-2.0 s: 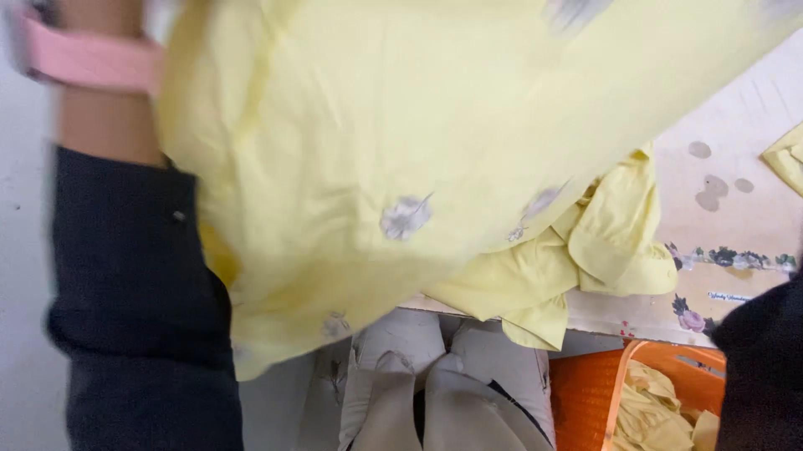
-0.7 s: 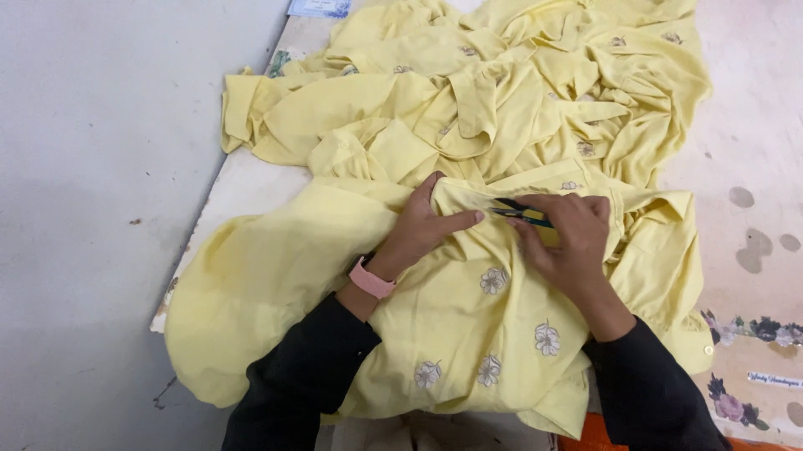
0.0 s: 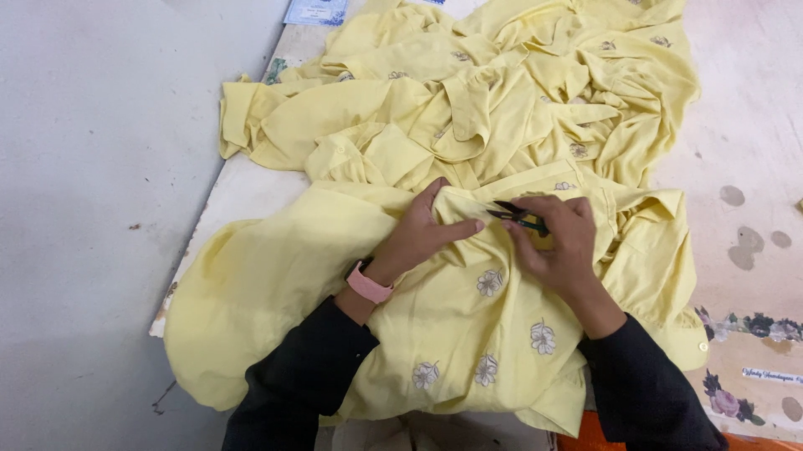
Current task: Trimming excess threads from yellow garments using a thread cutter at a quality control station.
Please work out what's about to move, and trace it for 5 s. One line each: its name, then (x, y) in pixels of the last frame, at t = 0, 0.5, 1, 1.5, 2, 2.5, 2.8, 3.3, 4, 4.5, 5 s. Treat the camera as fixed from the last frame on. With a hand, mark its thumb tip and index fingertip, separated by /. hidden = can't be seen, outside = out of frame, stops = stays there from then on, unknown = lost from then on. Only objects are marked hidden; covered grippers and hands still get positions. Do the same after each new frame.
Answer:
black and teal thread cutter: (519, 217) (587, 211) (581, 200) (523, 227) (522, 235) (528, 217) (515, 222) (515, 218) (499, 216) (524, 225) (518, 230)
left hand: (487, 229)/(464, 208) (461, 210)/(428, 210) (465, 195)/(458, 185) (464, 197)/(453, 190) (487, 218)/(483, 169) (475, 209)/(457, 157) (471, 207)/(452, 160) (469, 210)/(456, 164) stops
right hand: (501, 219)/(515, 198) (555, 191)/(566, 191) (558, 194)/(572, 180) (493, 227)/(510, 192) (490, 220)/(494, 216) (501, 219)/(515, 197) (493, 223)/(503, 206) (507, 217)/(513, 207) (508, 220)/(511, 211) (505, 224)/(512, 213) (499, 230)/(502, 217)

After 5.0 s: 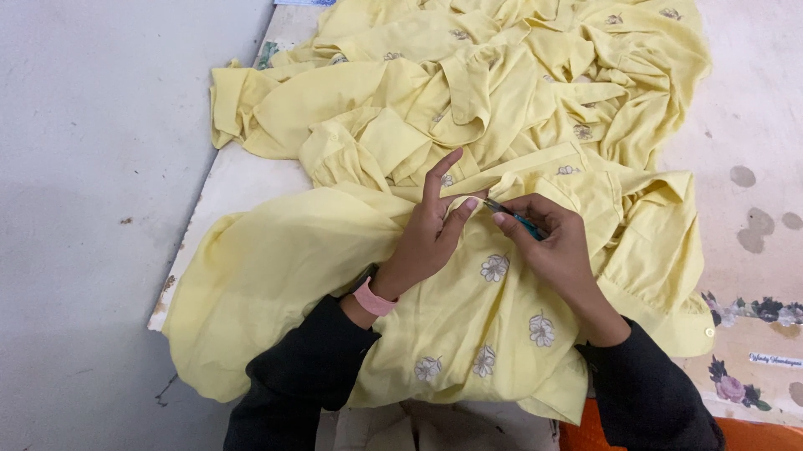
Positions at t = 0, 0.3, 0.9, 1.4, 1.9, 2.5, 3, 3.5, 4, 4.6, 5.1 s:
black and teal thread cutter: (516, 218) (515, 218) (528, 203) (558, 198) (584, 188) (503, 202) (494, 205) (492, 204) (518, 213) (524, 216) (525, 216)
left hand: (468, 202)/(455, 150) (471, 206)/(458, 151) (452, 181)/(450, 134) (449, 114)/(438, 119) (477, 199)/(474, 189) (462, 184)/(473, 184) (466, 190)/(476, 190) (466, 193)/(475, 192) (470, 213)/(451, 200) (418, 163)/(402, 153) (385, 135)/(375, 134)
right hand: (497, 218)/(500, 205) (493, 218)/(497, 206) (491, 212)/(519, 179) (538, 191)/(550, 187) (565, 182)/(579, 175) (495, 204)/(502, 184) (486, 206)/(490, 191) (488, 206)/(491, 194) (490, 209)/(500, 203) (493, 206)/(506, 204) (497, 206)/(505, 205)

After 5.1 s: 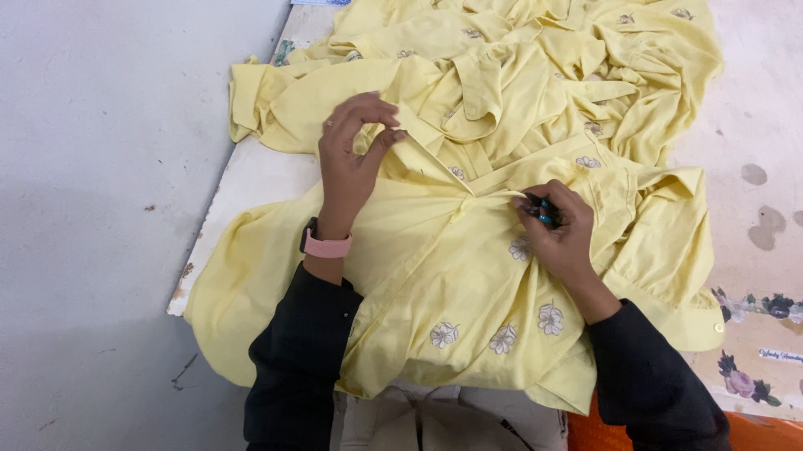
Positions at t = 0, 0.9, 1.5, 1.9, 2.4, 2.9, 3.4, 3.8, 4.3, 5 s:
yellow embroidered shirt: (454, 278) (461, 281) (461, 284) (472, 274) (495, 254) (511, 248) (507, 321) (520, 318) (556, 328) (506, 280)
black and teal thread cutter: (540, 210) (542, 211) (531, 221) (631, 182) outside outside outside (794, 211) outside outside
left hand: (405, 129)/(395, 127) (487, 211)/(472, 157) (496, 210)/(491, 165) (479, 174)/(462, 163) (419, 105)/(384, 91) (387, 84)/(344, 125) (570, 240)/(560, 213) (563, 268)/(582, 211) (607, 254)/(532, 237) (435, 163)/(421, 134)
right hand: (511, 200)/(520, 199) (504, 205)/(516, 183) (498, 209)/(505, 200) (602, 162)/(607, 165) outside outside (614, 188)/(606, 148) (693, 194)/(698, 198) unknown

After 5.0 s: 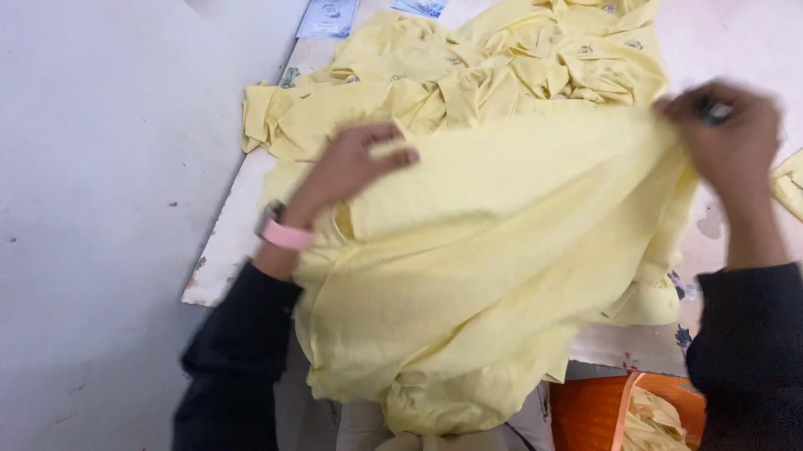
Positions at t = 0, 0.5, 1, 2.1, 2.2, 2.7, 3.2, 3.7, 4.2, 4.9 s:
yellow embroidered shirt: (483, 257) (483, 265) (487, 268) (475, 270) (476, 273) (478, 268) stops
black and teal thread cutter: (713, 110) (666, 154) (544, 167) (494, 184) (494, 184) (556, 173) (554, 176) (529, 186) (509, 194) (561, 182)
left hand: (419, 153)/(409, 133) (426, 161)/(426, 168) (467, 165)/(454, 164) (469, 182)/(455, 180) (467, 183)/(457, 178) (461, 176)/(468, 165) (472, 197)/(465, 190) (483, 187)/(480, 163) (479, 192)/(477, 163) (460, 199)/(463, 178)
right hand: (666, 100)/(678, 104) (634, 141)/(649, 151) (523, 166)/(539, 145) (507, 184)/(502, 179) (508, 184)/(502, 179) (538, 168)/(552, 155) (536, 169)/(556, 155) (508, 184)/(521, 170) (498, 196)/(501, 183) (539, 173)/(542, 171)

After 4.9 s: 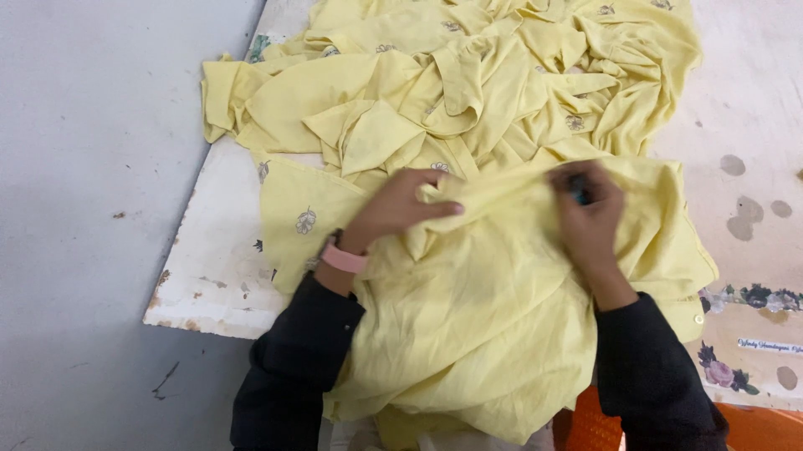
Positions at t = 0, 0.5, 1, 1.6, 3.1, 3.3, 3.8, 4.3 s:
yellow embroidered shirt: (483, 294) (484, 274) (462, 292) (445, 305) (462, 298) stops
black and teal thread cutter: (578, 188) (642, 169) (535, 187) (428, 192) (483, 195) (476, 196) (475, 199) (473, 204)
left hand: (458, 213)/(461, 184) (395, 166)/(392, 161) (407, 180)/(418, 163) (400, 181)/(418, 163) (423, 175)/(421, 140) (428, 179)/(428, 144) (430, 180)/(432, 147) (430, 181)/(434, 147)
right hand: (552, 175)/(556, 174) (622, 153)/(631, 159) (520, 184)/(532, 164) (441, 201)/(437, 191) (459, 194)/(475, 177) (454, 198)/(467, 182) (453, 197)/(466, 182) (455, 197)/(462, 190)

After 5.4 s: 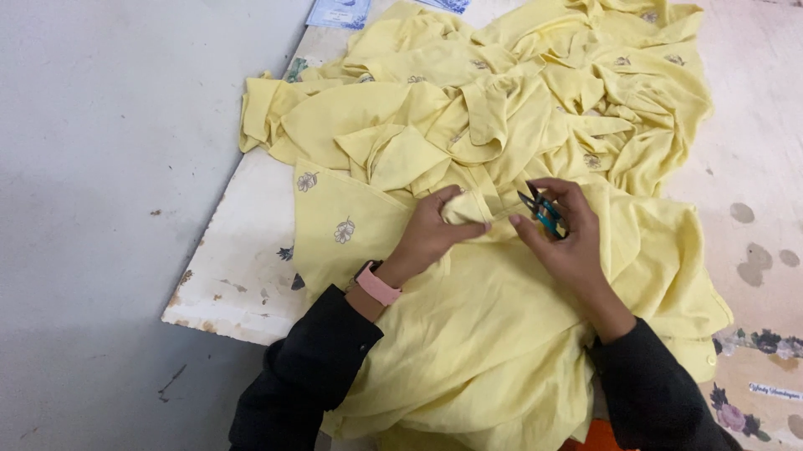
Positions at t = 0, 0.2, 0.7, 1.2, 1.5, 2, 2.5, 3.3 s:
black and teal thread cutter: (543, 210) (530, 238) (539, 231) (511, 232) (502, 228) (542, 233) (529, 232) (506, 232)
left hand: (490, 231)/(473, 209) (496, 253)/(481, 240) (503, 237)/(476, 229) (503, 238)/(482, 228) (503, 237)/(480, 228) (495, 249)/(460, 238) (494, 241)/(463, 228) (491, 243)/(462, 230)
right hand: (511, 216)/(531, 184) (495, 234)/(505, 220) (511, 234)/(523, 207) (514, 234)/(515, 226) (520, 230)/(512, 227) (517, 235)/(525, 224) (514, 231)/(523, 214) (521, 228)/(515, 231)

